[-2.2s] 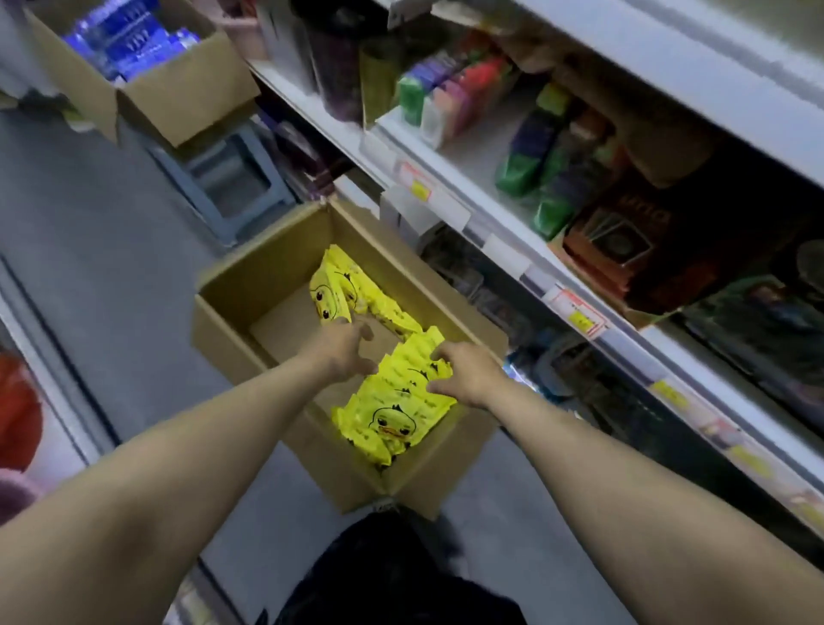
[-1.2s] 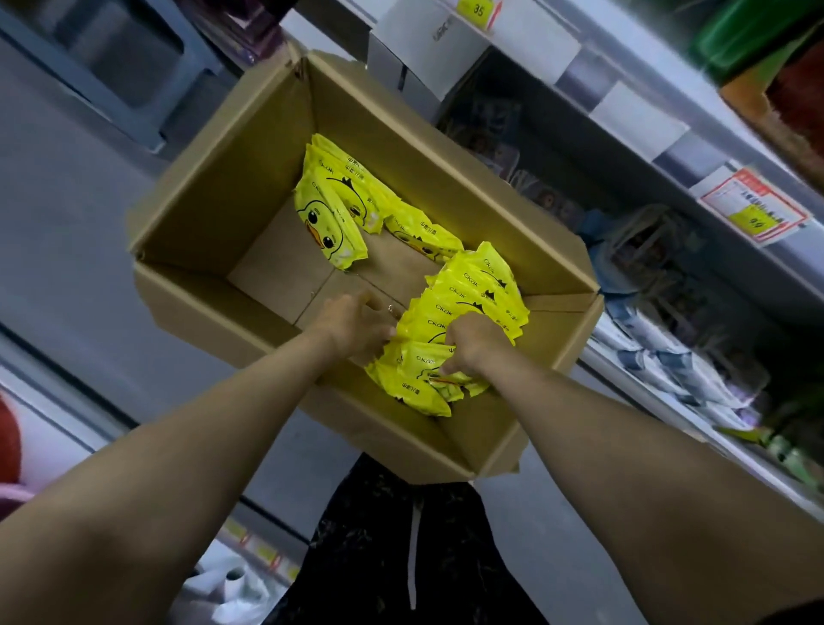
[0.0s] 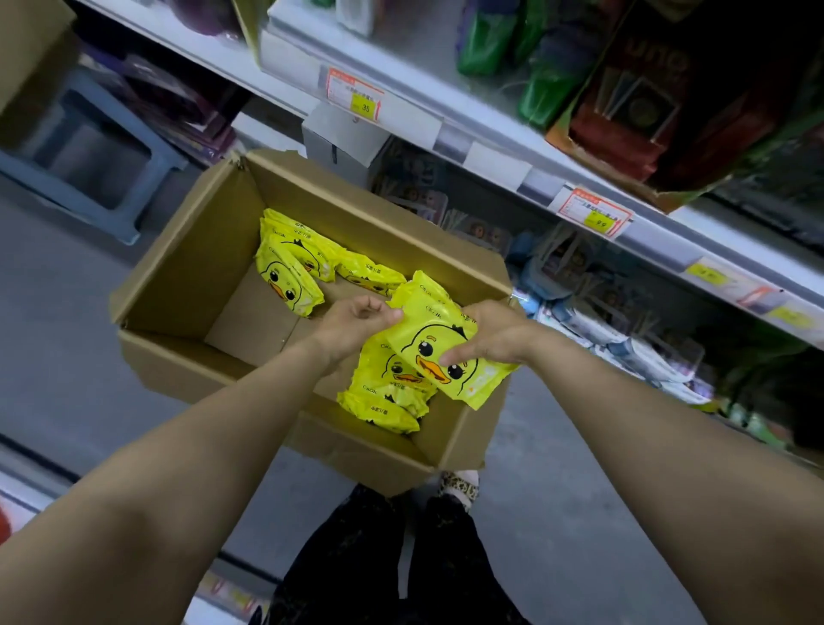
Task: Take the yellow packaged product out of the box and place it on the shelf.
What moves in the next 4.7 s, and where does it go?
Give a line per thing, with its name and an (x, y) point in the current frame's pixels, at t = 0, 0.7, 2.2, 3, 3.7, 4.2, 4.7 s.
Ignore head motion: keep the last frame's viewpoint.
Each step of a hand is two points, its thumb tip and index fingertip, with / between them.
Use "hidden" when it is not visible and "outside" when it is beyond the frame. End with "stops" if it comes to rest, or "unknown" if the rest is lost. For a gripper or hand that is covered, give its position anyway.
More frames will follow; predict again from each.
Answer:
yellow duck wipes pack: (444, 345) (492, 345) (461, 349) (561, 366) outside outside outside
yellow duck wipes pack: (397, 369) (412, 364) (347, 322) (439, 307) outside hidden outside
left hand: (401, 315)/(392, 320) (418, 354)/(413, 341) (354, 324)/(343, 319) (454, 320)/(401, 285) outside unknown
right hand: (435, 362)/(448, 326) (481, 355)/(487, 334) (444, 356)/(460, 335) (559, 382)/(564, 358) outside unknown

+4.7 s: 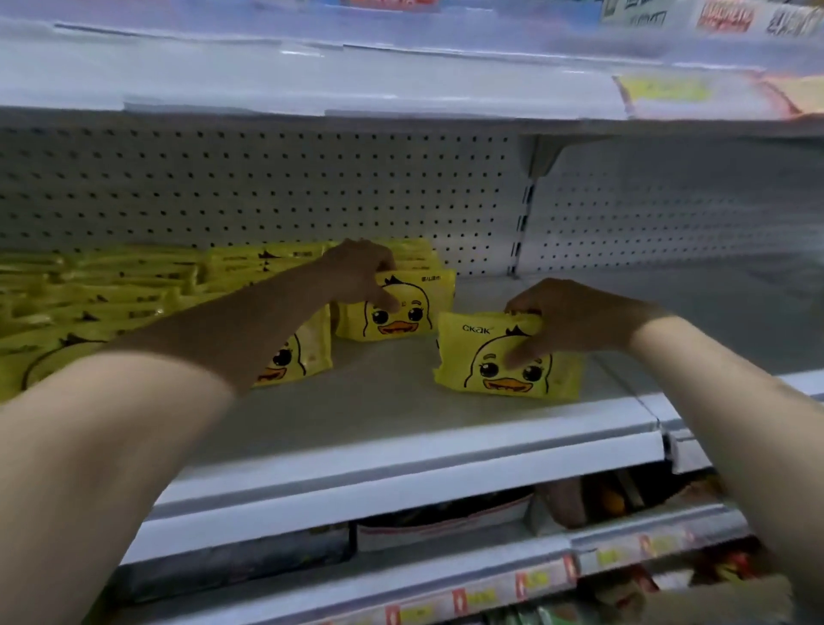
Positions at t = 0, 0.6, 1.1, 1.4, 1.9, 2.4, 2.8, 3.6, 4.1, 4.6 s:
yellow duck wipes pack: (509, 357) (442, 331) (423, 336) (407, 326) (394, 317) (401, 291) stops
yellow duck wipes pack: (397, 307) (400, 276) (400, 276) (400, 276) hidden hidden hidden hidden hidden hidden
left hand: (402, 308)/(391, 267) (413, 286)/(405, 271) (403, 315)/(395, 301) (387, 302)/(375, 295) (385, 323)/(364, 274) (310, 331)/(291, 273) outside outside outside outside
right hand: (503, 365)/(506, 345) (438, 339)/(432, 311) (442, 308)/(448, 299) (427, 296)/(437, 297) (400, 327)/(413, 265) (375, 339)/(379, 274) outside/(157, 500) outside outside outside

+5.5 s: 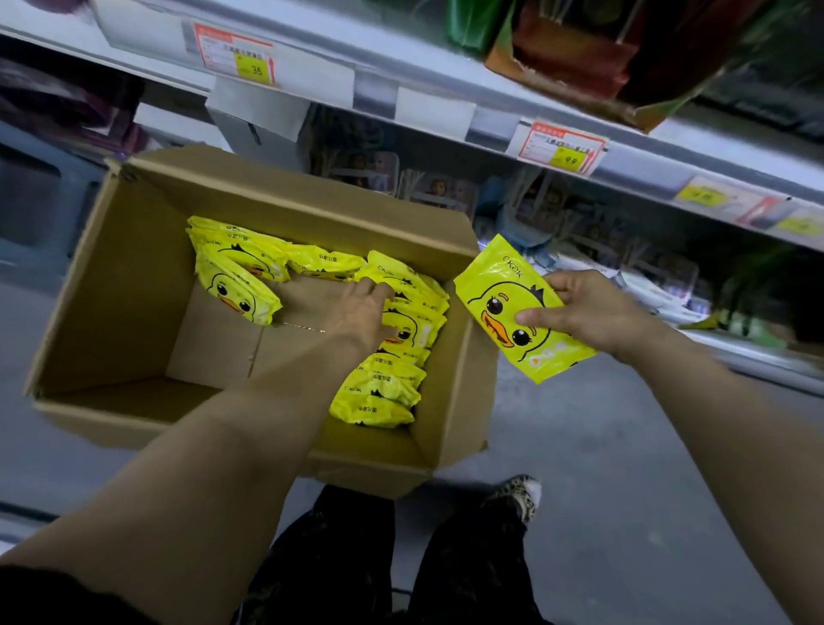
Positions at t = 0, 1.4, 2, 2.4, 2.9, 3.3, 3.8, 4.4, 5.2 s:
yellow duck wipes pack: (518, 312) outside hidden hidden hidden hidden hidden hidden hidden
yellow duck wipes pack: (404, 330) outside hidden hidden hidden hidden hidden hidden hidden
left hand: (397, 332)/(389, 293) outside unknown
right hand: (516, 320)/(519, 305) outside unknown

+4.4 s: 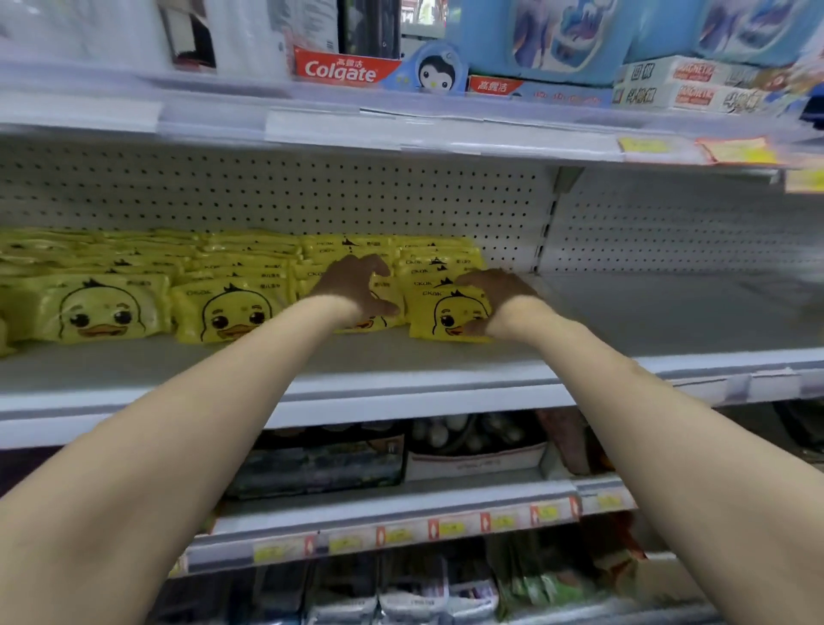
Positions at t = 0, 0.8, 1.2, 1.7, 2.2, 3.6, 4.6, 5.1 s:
yellow duck wipes pack: outside outside outside outside outside outside (536, 483) (654, 296)
yellow duck wipes pack: hidden hidden hidden hidden hidden outside (385, 436) (535, 271)
left hand: (397, 311)/(388, 274) outside outside outside outside outside (391, 476)/(392, 447) (558, 272)/(533, 263)
right hand: (462, 331)/(456, 281) outside/(125, 563) outside outside outside outside (531, 488)/(535, 464) (647, 301)/(659, 295)

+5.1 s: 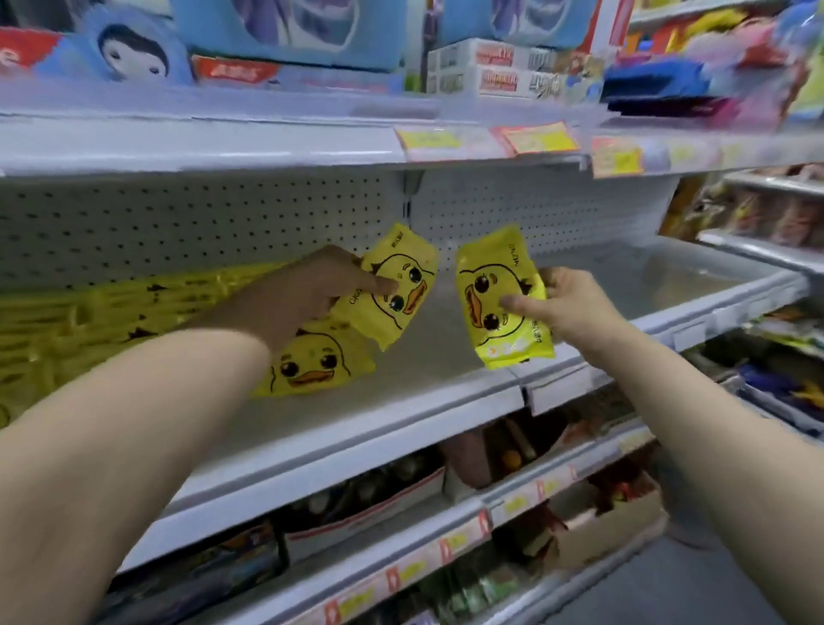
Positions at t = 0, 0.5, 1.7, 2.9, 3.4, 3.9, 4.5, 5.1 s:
yellow duck wipes pack: (503, 299) (496, 283) (468, 291) (377, 281) (378, 285) (359, 354) hidden hidden
yellow duck wipes pack: (389, 286) (402, 268) (370, 273) (354, 257) (354, 257) hidden hidden hidden
left hand: (405, 287)/(384, 277) (412, 269)/(398, 256) (370, 273)/(359, 245) (350, 244)/(328, 230) (316, 284)/(290, 250) outside unknown
right hand: (500, 305)/(510, 296) (495, 288)/(497, 268) (468, 293)/(460, 277) (377, 280)/(373, 249) (382, 300)/(379, 258) outside outside outside

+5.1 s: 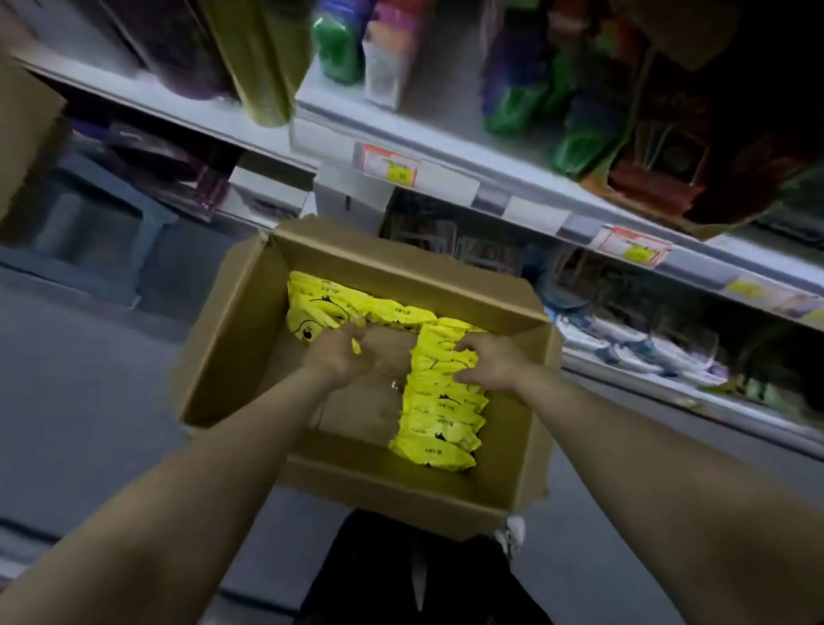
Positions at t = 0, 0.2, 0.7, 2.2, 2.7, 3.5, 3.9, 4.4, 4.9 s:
yellow duck wipes pack: hidden (436, 388) (430, 411) (421, 386) (429, 406) (525, 353) stops
left hand: (379, 360)/(364, 341) (357, 367)/(342, 349) (365, 385)/(353, 373) (401, 365)/(403, 360) (416, 371)/(413, 371) (442, 402)/(438, 397) (441, 409)/(434, 400) (441, 415)/(433, 412) (452, 365)/(431, 379)
right hand: (451, 379)/(457, 351) (440, 399)/(447, 379) (436, 431)/(439, 420) (438, 360)/(445, 364) (427, 391)/(433, 378) (529, 363)/(527, 351) (530, 360)/(523, 347) stops

